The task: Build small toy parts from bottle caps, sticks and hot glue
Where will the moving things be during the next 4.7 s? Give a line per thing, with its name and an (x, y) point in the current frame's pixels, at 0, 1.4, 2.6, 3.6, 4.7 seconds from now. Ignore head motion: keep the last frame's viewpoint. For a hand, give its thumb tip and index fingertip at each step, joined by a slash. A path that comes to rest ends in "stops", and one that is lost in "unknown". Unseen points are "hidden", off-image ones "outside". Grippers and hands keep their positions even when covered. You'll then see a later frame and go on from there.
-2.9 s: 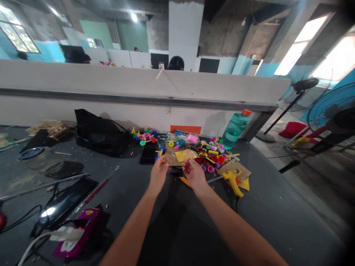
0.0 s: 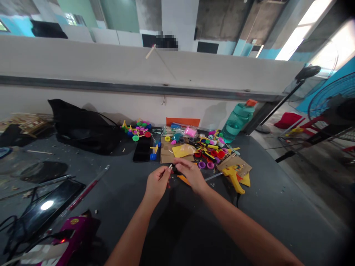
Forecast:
short wooden stick: (170, 167) (170, 175) hidden hidden (166, 171)
left hand: (172, 169)/(173, 174) (168, 170)/(168, 182) (169, 170)/(167, 178) (168, 171)/(166, 178) (167, 169)/(163, 179)
right hand: (177, 165)/(174, 160) (182, 192)/(179, 174) (179, 189)/(179, 174) (176, 189)/(177, 172) (175, 186)/(175, 171)

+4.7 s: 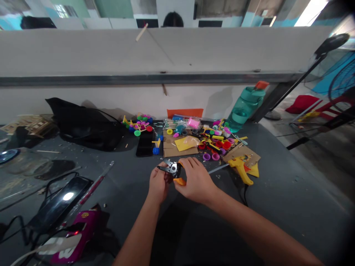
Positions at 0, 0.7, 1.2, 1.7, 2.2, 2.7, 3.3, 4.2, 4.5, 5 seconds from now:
short wooden stick: (168, 166) (168, 166) (166, 163) (164, 161) (162, 158) (169, 160) (173, 165) (164, 161) stops
short wooden stick: (173, 145) (173, 145) (173, 145) (173, 145) (173, 145) (173, 145) (173, 145) (172, 148) (172, 149) (166, 161)
left hand: (169, 163)/(166, 174) (170, 164)/(166, 174) (168, 165)/(164, 173) (167, 164)/(163, 174) (164, 160)/(166, 167) (170, 163)/(173, 170) (174, 168)/(176, 175) (164, 165)/(167, 173) stops
right hand: (178, 180)/(178, 165) (180, 182)/(178, 167) (177, 181)/(176, 164) (177, 179)/(176, 166) (181, 175)/(184, 160) (174, 165)/(173, 165) (174, 164)/(175, 166) (172, 146)/(172, 146) (172, 149)/(172, 149) (169, 159)/(170, 159)

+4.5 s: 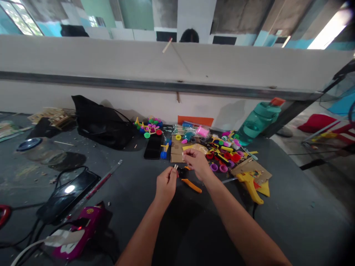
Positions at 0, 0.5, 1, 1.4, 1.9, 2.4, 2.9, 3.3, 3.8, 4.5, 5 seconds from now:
short wooden stick: (183, 154) (179, 166) (180, 167) (180, 168) (180, 168) (178, 166) (177, 165) (180, 167) stops
left hand: (175, 170)/(177, 178) (176, 171)/(178, 180) (175, 170)/(177, 179) (176, 172)/(178, 179) (177, 172)/(179, 178) (176, 169)/(177, 177) (174, 167)/(177, 175) (178, 171)/(180, 178) (181, 172)/(181, 176) (178, 170)/(177, 171) (179, 170)/(179, 172)
right hand: (183, 155)/(181, 155) (180, 164)/(180, 164) (180, 166)/(181, 165) (180, 168)/(181, 167) (179, 168)/(178, 166) (178, 165)/(177, 164) (177, 166)/(175, 163) (178, 169)/(176, 165) (180, 166)/(179, 166) (179, 166)/(179, 168) (177, 165)/(178, 167)

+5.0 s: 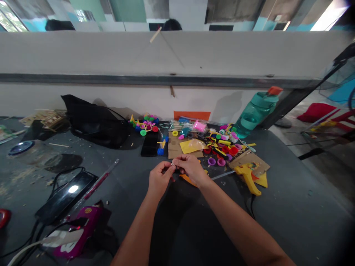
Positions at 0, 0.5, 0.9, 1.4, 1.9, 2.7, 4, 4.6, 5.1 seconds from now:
short wooden stick: (173, 165) (171, 163) (172, 164) (172, 167) (172, 163) (166, 161) (169, 163) (165, 160) (168, 168)
short wooden stick: (173, 163) (172, 162) (173, 164) (173, 164) (174, 163) (177, 142) (177, 146) stops
left hand: (175, 167)/(174, 168) (172, 165)/(170, 169) (173, 167)/(170, 171) (174, 168)/(173, 172) (171, 167)/(171, 159) (168, 159)/(168, 161) (171, 164)/(165, 158) (166, 162)/(168, 166) (168, 167)/(165, 177)
right hand: (172, 161)/(174, 163) (173, 165)/(170, 160) (173, 166)/(171, 161) (174, 165)/(173, 165) (174, 162)/(173, 161) (176, 145)/(178, 145) (172, 162)/(170, 162) (169, 161)/(166, 161) (186, 187)/(187, 168)

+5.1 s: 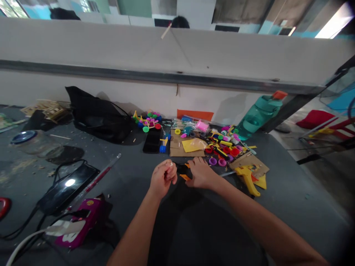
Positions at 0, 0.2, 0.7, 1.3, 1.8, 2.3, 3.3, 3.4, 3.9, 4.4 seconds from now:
orange-handled wire cutters: (185, 170) (190, 165) (187, 179) (185, 175) (184, 171) (185, 173) (189, 168) (187, 168) (186, 171) (185, 171)
short wooden stick: (172, 165) (173, 167) hidden hidden hidden hidden (178, 164) (179, 166) (179, 169) hidden
left hand: (172, 164)/(169, 173) (174, 165)/(172, 175) (177, 174)/(174, 178) (176, 171)/(172, 175) (177, 169)/(172, 175) (177, 169)/(176, 173) (179, 163)/(180, 174) (179, 164)/(180, 175) (178, 166)/(175, 176) (178, 167)/(173, 176)
right hand: (187, 185)/(189, 167) (192, 176)/(192, 163) (192, 190)/(187, 173) (190, 185)/(187, 171) (188, 181)/(186, 166) (188, 183)/(185, 167) (187, 175)/(189, 167) (186, 177)/(188, 166) stops

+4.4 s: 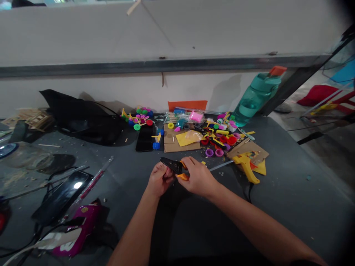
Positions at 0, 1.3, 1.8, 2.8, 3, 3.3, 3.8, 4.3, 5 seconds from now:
orange-handled wire cutters: (177, 168) (178, 166) (179, 166) (181, 164) (181, 164) (181, 164) (181, 165) (189, 155) (182, 164)
left hand: (168, 165)/(165, 175) (171, 163)/(171, 165) (172, 163)/(172, 166) (174, 162)/(174, 163) (174, 163)/(174, 162) (174, 162)/(174, 163) (174, 163)/(174, 164) (170, 157)/(171, 161) (176, 162)/(176, 163)
right hand: (180, 176)/(180, 167) (179, 174)/(183, 165) (180, 174)/(182, 165) (181, 171)/(184, 164) (180, 173)/(183, 161) (181, 172)/(183, 163) (180, 173)/(183, 162) (187, 162)/(192, 151) (182, 172)/(183, 158)

